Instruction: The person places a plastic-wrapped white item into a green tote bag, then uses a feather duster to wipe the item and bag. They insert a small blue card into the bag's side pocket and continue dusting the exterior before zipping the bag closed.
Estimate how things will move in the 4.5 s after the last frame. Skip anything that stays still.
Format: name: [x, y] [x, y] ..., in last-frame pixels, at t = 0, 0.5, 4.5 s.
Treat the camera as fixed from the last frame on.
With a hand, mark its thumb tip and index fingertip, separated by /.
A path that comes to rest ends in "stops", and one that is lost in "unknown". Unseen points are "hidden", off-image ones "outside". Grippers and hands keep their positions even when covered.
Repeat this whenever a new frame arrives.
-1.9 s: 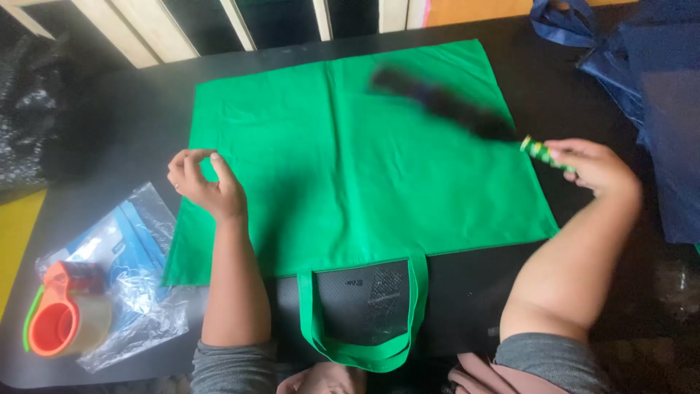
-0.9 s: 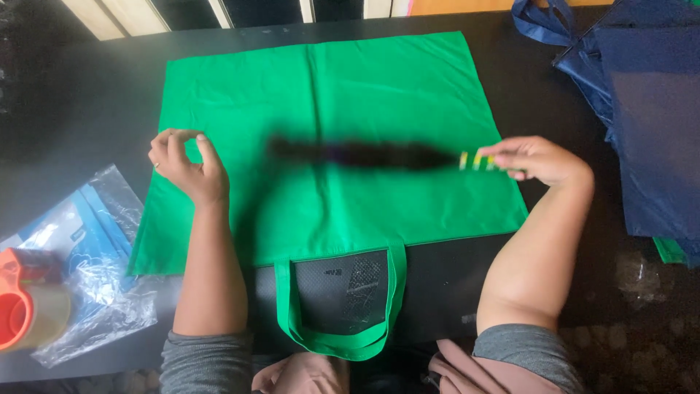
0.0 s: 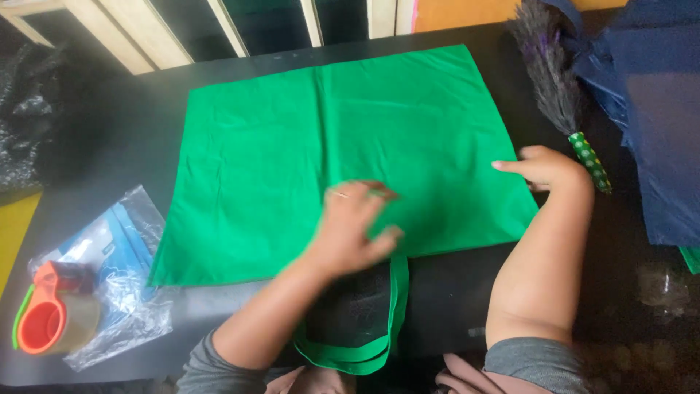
green tote bag: [339, 170] [314, 174] [369, 216]
left hand: [396, 230]/[394, 198] [366, 145]/[366, 127] outside
right hand: [497, 162]/[513, 165] [445, 200]/[403, 215] [512, 168]/[489, 141]

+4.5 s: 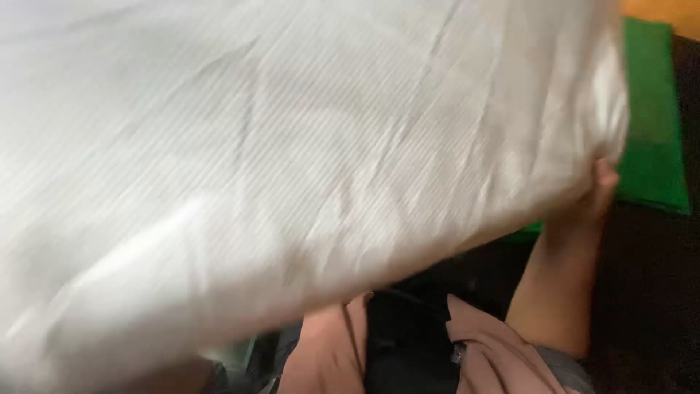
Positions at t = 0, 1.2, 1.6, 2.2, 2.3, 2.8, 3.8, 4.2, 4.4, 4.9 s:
feather duster with green handle: hidden [664, 98] [655, 106] [440, 60] [414, 86] [401, 90] [516, 3] [549, 38] [552, 22] [593, 20]
plastic-wrapped white pillow: [295, 142] [446, 74] stops
left hand: [17, 168]/[17, 147] [268, 86]/[270, 96] [295, 67]/[285, 43] [280, 76]/[294, 82] [280, 76]/[294, 82] [281, 70]/[298, 77] [248, 76]/[290, 70] [252, 75]/[290, 67] stops
right hand: [598, 160]/[579, 130] [625, 126]/[593, 149] [634, 158]/[668, 162] [531, 112]/[538, 90] [508, 98]/[509, 81] [493, 93]/[498, 78] [548, 67]/[561, 54] [621, 89]/[625, 87] [619, 84]/[624, 80] [639, 77]/[647, 73]

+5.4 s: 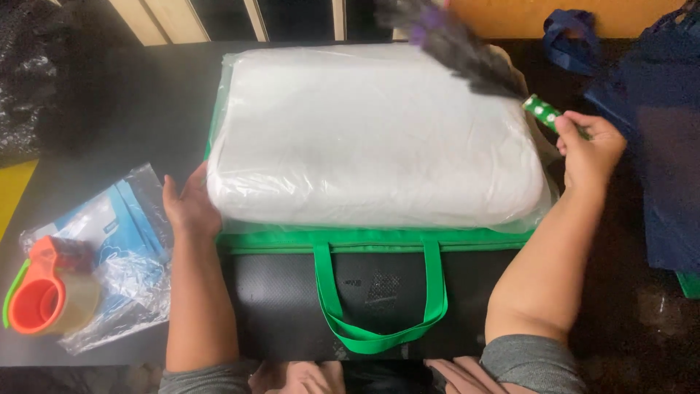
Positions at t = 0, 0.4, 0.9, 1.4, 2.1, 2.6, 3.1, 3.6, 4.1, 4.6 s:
feather duster with green handle: [490, 72] [498, 147] [504, 148] [548, 98] [577, 83] [499, 60] [448, 57] [391, 60] [291, 106] [259, 147]
left hand: [169, 178]/[210, 160] [169, 178]/[210, 159] [171, 176]/[210, 157] [170, 175]/[210, 156] [177, 178]/[213, 163] [188, 175]/[216, 166] [190, 175]/[216, 167] [192, 176]/[217, 168] [162, 189]/[176, 173] [163, 186]/[166, 183]
right hand: [562, 118]/[567, 114] [660, 139]/[632, 139] [653, 137]/[629, 141] [666, 157]/[641, 152] outside/[677, 126] [557, 51]/[557, 50] [493, 58]/[495, 50] [467, 70]/[467, 58] [383, 147]/[376, 133] [313, 179]/[304, 163]

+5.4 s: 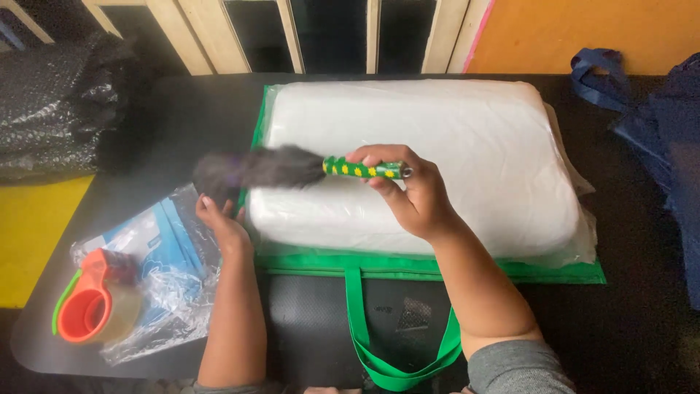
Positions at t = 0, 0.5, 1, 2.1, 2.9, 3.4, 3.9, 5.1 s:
feather duster with green handle: [304, 167] [612, 88] [672, 194] outside [614, 260] [566, 256] [469, 258] outside
left hand: [203, 199]/[201, 197] [228, 198]/[234, 187] [234, 197]/[248, 190] [249, 191]/[251, 192] [246, 196]/[260, 196] [255, 189]/[266, 190] [254, 188]/[257, 191] [251, 184]/[261, 184]
right hand: [366, 180]/[361, 164] [653, 133]/[660, 111] outside outside [566, 316]/[577, 309] [540, 313]/[551, 307] [484, 314]/[492, 303] [553, 227]/[565, 226]

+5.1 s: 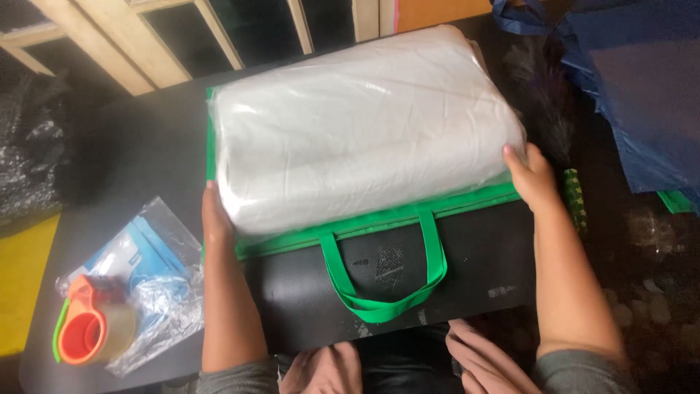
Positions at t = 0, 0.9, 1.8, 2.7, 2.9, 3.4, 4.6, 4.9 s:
feather duster with green handle: [556, 131] [556, 131] [294, 150] [317, 50] [287, 124] [352, 127] [377, 105] [446, 10]
left hand: [213, 174]/[226, 175] [220, 192]/[222, 185] [196, 170]/[219, 163] [195, 173]/[218, 161] [196, 182]/[217, 171] [193, 174]/[216, 165] [198, 168]/[218, 162] [199, 169]/[220, 163]
right hand: [503, 147]/[516, 145] [530, 132]/[529, 116] [423, 146]/[410, 128] [408, 91]/[406, 75] [404, 124]/[398, 111] [462, 112]/[461, 115] [476, 107]/[479, 104] [508, 59]/[516, 44]

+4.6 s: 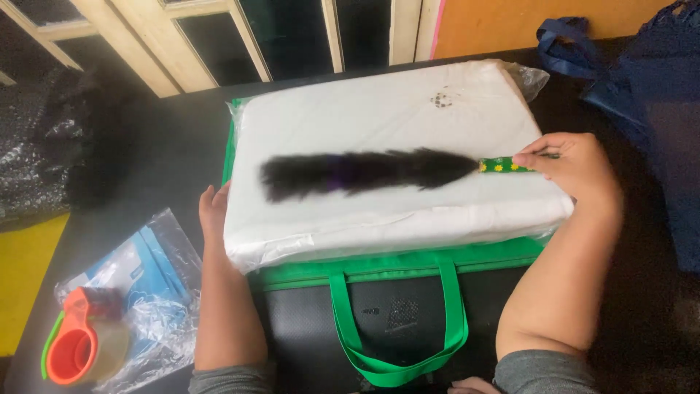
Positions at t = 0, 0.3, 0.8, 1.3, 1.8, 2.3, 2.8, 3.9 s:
feather duster with green handle: [413, 170] [502, 78] [570, 110] [522, 129] [512, 182] [450, 58] [438, 69] [431, 81]
left hand: [212, 187]/[234, 182] [214, 187]/[236, 183] [210, 187]/[234, 181] [222, 187]/[207, 187] [207, 187]/[231, 180] [218, 183]/[233, 180] [221, 181]/[232, 184] [210, 185]/[222, 183]
right hand: [515, 160]/[518, 156] [557, 114]/[569, 99] outside/[684, 158] [668, 150]/[648, 155] [651, 146]/[632, 151] [534, 98]/[537, 79] [451, 82]/[449, 76] [427, 95]/[427, 89]

